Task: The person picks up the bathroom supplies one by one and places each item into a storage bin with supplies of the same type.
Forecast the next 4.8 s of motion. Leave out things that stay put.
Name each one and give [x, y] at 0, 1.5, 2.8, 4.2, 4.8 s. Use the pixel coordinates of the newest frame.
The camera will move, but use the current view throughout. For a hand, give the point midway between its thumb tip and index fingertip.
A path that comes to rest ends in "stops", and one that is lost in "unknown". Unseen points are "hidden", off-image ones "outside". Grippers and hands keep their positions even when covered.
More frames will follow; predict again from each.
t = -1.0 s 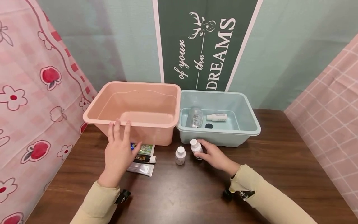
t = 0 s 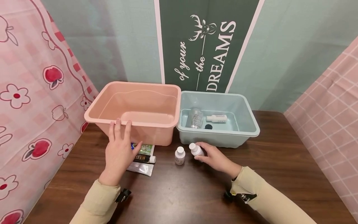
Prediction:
white bottle with blue label: [197, 151] [198, 151] [200, 151] [210, 153] [215, 151]
right hand: [198, 153] [201, 153] [203, 152] [215, 153] [220, 154]

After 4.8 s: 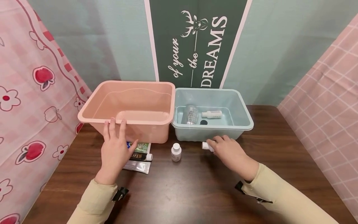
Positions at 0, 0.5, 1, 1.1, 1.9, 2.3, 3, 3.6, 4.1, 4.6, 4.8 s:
white bottle with blue label: [210, 146] [212, 147] [215, 148] [216, 148] [220, 147] [221, 144] [222, 138] [223, 134] [225, 129] [227, 123] [227, 122]
right hand: [215, 149] [217, 149] [221, 150] [221, 150] [225, 149] [226, 146] [228, 140] [228, 135] [230, 131] [232, 125] [232, 124]

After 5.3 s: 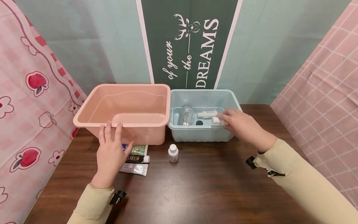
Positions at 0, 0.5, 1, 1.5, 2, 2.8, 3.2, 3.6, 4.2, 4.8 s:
white bottle with blue label: [221, 121] [220, 120] [219, 120] [219, 116] [215, 115] [214, 116] [214, 114] [210, 112] [208, 112] [211, 106]
right hand: [226, 123] [224, 122] [224, 121] [226, 118] [220, 116] [219, 117] [218, 116] [215, 114] [213, 115] [216, 109]

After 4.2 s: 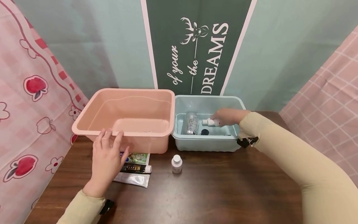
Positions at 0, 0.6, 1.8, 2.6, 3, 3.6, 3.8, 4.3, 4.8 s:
white bottle with blue label: [216, 122] [219, 116] [220, 131] stops
right hand: [220, 123] [223, 117] [220, 116] [226, 116] [227, 120] [229, 125] [229, 126] [231, 129] [232, 132]

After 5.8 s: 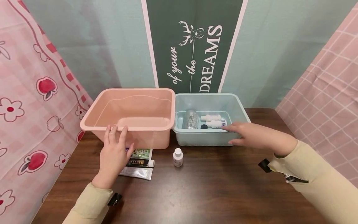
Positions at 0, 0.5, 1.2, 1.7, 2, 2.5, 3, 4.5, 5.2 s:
right hand: [229, 138] [227, 144] [222, 150] [214, 152] [213, 152] [209, 154] [202, 153] [181, 157] [182, 160]

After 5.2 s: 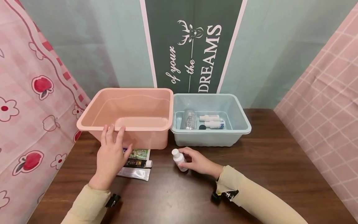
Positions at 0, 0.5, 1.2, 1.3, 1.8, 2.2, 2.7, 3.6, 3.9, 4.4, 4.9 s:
white pill bottle with grey label: [180, 160] [187, 158] [198, 153] [200, 152] [201, 153] [203, 154] [208, 154] [216, 152] [219, 152] [221, 148] [222, 145]
right hand: [180, 160] [189, 161] [200, 155] [202, 155] [203, 156] [206, 156] [212, 156] [222, 155] [224, 154] [227, 150] [226, 147]

